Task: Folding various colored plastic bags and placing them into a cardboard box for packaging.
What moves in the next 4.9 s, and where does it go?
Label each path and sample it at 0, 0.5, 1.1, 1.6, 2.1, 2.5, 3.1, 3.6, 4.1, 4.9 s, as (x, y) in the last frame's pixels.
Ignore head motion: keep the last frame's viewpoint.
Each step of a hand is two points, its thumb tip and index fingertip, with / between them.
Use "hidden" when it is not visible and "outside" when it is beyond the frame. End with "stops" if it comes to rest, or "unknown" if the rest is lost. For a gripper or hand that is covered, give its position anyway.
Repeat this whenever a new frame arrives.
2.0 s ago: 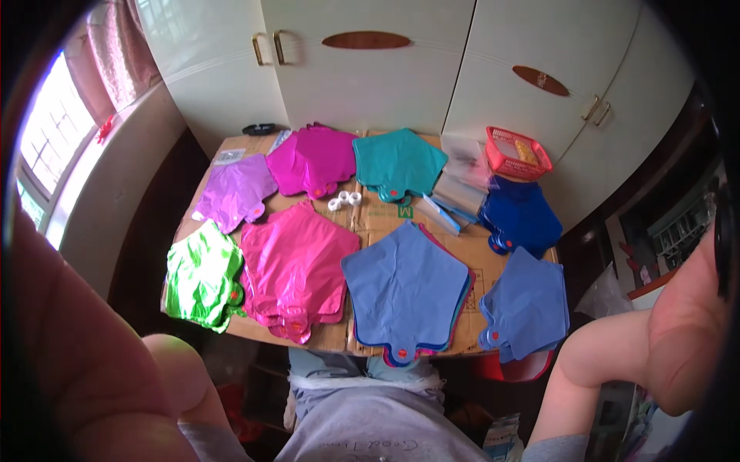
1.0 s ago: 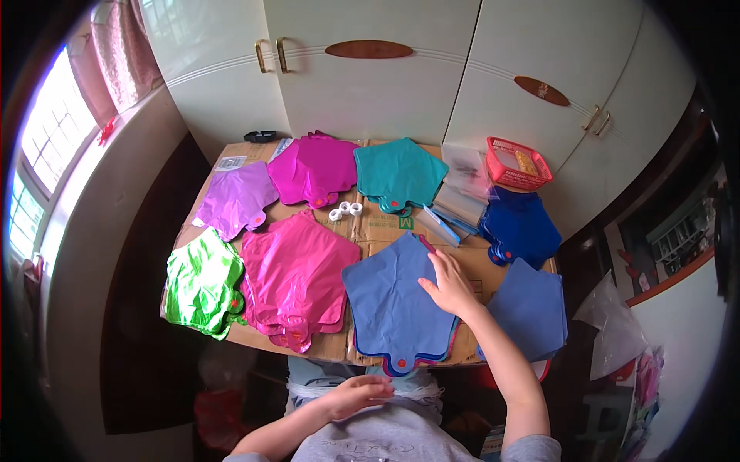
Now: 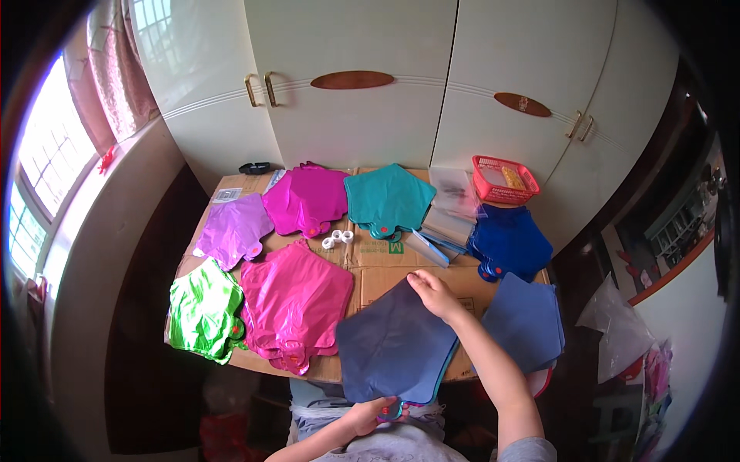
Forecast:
stack of blue and pink star-shaped foil balloons: (395, 344) (395, 342) (399, 341) (403, 321) (403, 310) (402, 313) (404, 316) (404, 317) (411, 317) (411, 318)
left hand: (393, 397)/(402, 397) (392, 390)/(400, 396) (396, 390)/(404, 395) (404, 370)/(407, 375) (405, 356)/(408, 363) (391, 353)/(398, 355) (374, 323)/(357, 310) (370, 326)/(356, 319) (389, 320)/(381, 312) (398, 325)/(387, 315)
right hand: (407, 277)/(406, 281) (391, 277)/(403, 280) (394, 275)/(405, 278) (402, 252)/(410, 251) (391, 302)/(392, 288) (393, 303)/(392, 288) (384, 312)/(383, 282) (380, 320)/(387, 281) (385, 317)/(386, 284) (402, 292)/(405, 286)

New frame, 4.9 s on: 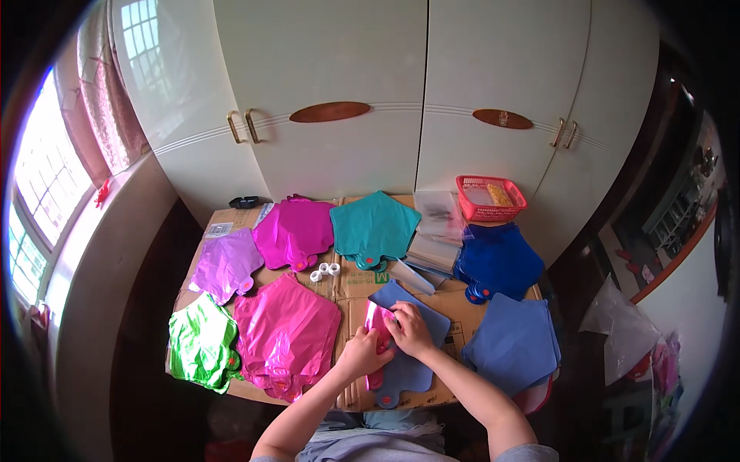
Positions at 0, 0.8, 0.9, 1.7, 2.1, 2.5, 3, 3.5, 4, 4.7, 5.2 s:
left hand: (388, 352)/(376, 343) (369, 360)/(376, 311) (370, 360)/(376, 311) (368, 362)/(376, 312) (367, 361)/(375, 306) (369, 322)/(371, 294) (369, 294)/(367, 265) (371, 391)/(377, 345) (377, 396)/(384, 346) (387, 383)/(391, 337) (385, 378)/(384, 340)
right hand: (389, 320)/(393, 314) (390, 320)/(394, 319) (390, 319)/(394, 319) (371, 358)/(377, 346) (370, 378)/(376, 358) (371, 378)/(370, 360) (373, 383)/(372, 362) (376, 396)/(385, 367) (404, 340)/(417, 320) (427, 331)/(433, 323) (388, 373)/(398, 343)

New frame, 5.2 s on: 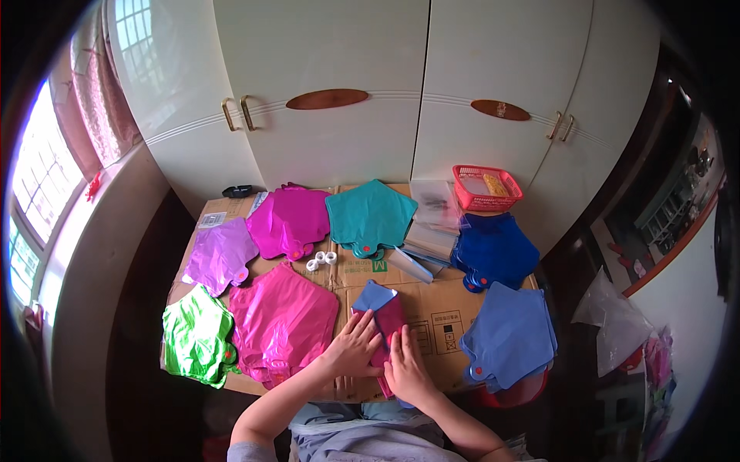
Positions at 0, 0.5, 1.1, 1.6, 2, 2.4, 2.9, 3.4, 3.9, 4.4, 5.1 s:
left hand: (384, 368)/(382, 330) (376, 333)/(367, 326) (367, 328)/(362, 324) (370, 329)/(371, 315) (396, 344)/(399, 331) (387, 326)/(390, 307) (385, 319)/(387, 296) (384, 320)/(388, 296) (386, 320)/(390, 298) (384, 319)/(391, 296) (393, 313)/(392, 289)
right hand: (387, 363)/(397, 333) (386, 363)/(388, 340) (385, 365)/(384, 343) (383, 365)/(384, 344) (380, 366)/(384, 347) (382, 367)/(382, 345) (396, 383)/(389, 369) (409, 343)/(405, 333) (423, 388)/(415, 368) (395, 365)/(393, 354) (396, 366)/(391, 355)

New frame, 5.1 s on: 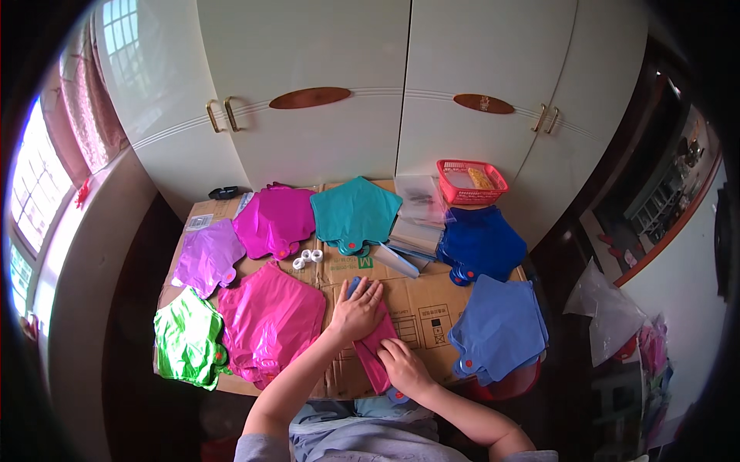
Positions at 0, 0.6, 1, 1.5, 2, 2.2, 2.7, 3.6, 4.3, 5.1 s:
stack of blue and pink star-shaped foil balloons: (373, 337) (375, 334) (375, 332) (372, 331) (371, 332) (371, 332) (372, 334) (387, 355) (392, 360) (391, 361)
left hand: (381, 309)/(380, 285) (364, 337)/(346, 308) (364, 338)/(352, 329) (365, 335)/(348, 329) (362, 342)/(347, 335) (361, 342)/(348, 335) (361, 342)/(352, 335) (359, 355)/(373, 339) (360, 364)/(373, 341) (348, 352)/(353, 339)
right hand: (386, 361)/(381, 350) (386, 363)/(375, 348) (383, 355)/(373, 344) (378, 359)/(372, 348) (378, 360)/(376, 352) (377, 360)/(378, 346) (376, 360)/(383, 340) (372, 362)/(377, 343) (400, 369)/(390, 347) (395, 337)/(382, 332)

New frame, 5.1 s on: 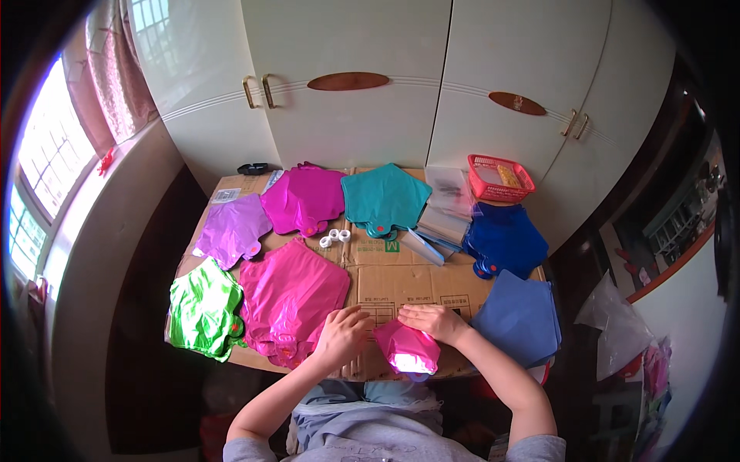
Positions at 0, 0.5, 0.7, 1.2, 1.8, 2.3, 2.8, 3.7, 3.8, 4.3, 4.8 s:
stack of blue and pink star-shaped foil balloons: (407, 348) (405, 344) (406, 345) (406, 345) (406, 348) (404, 349) (405, 348) (398, 366) (401, 360) (395, 354) (396, 349)
left hand: (366, 334)/(373, 322) (372, 329)/(373, 320) (371, 329)/(374, 320) (367, 347)/(377, 332) (374, 362)/(386, 342) (377, 370)/(390, 357) (385, 375)/(390, 363) (374, 373)/(375, 369) (377, 365)/(373, 363) (372, 353)/(368, 352) (376, 349)/(369, 349)
right hand: (414, 324)/(401, 318) (414, 322)/(401, 317) (414, 322)/(401, 317) (412, 323)/(400, 318) (411, 323)/(401, 318) (411, 324)/(401, 318) (421, 343)/(404, 335) (416, 386)/(413, 359) (420, 369)/(424, 362) (423, 345)/(417, 348) (417, 342)/(419, 336)

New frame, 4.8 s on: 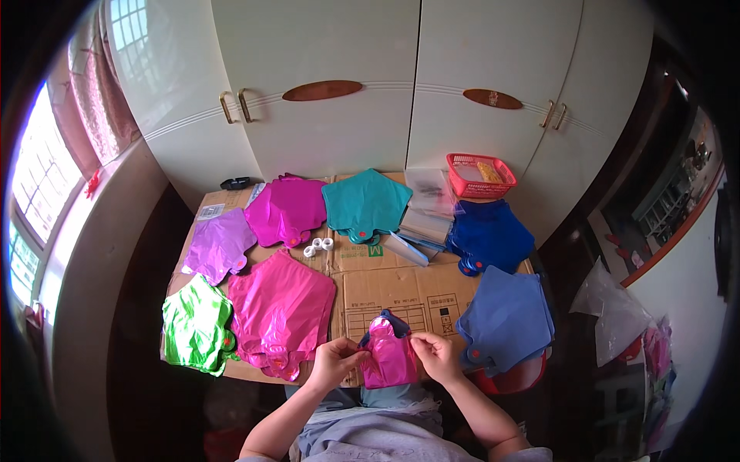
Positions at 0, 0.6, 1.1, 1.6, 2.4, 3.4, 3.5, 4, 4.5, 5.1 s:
stack of blue and pink star-shaped foil balloons: (387, 352) (390, 343) (394, 334) (395, 335) (399, 344) (399, 348) (400, 348) (399, 348) (397, 348) (393, 345)
left hand: (367, 353)/(360, 354) (365, 337)/(365, 337) (369, 323)/(367, 321) (372, 328)/(369, 323) (376, 351)/(376, 347) (371, 355)/(382, 337) (374, 355)/(383, 337) (374, 358)/(383, 336) (381, 364)/(381, 339) (392, 280)/(399, 268)
right hand: (407, 343)/(409, 338) (404, 336)/(410, 335) (403, 317)/(403, 315) (399, 315)/(402, 312) (400, 322)/(392, 312) (406, 335)/(402, 328) (407, 335)/(403, 328) (412, 337)/(404, 329) (400, 338)/(403, 328) (401, 341)/(401, 331)

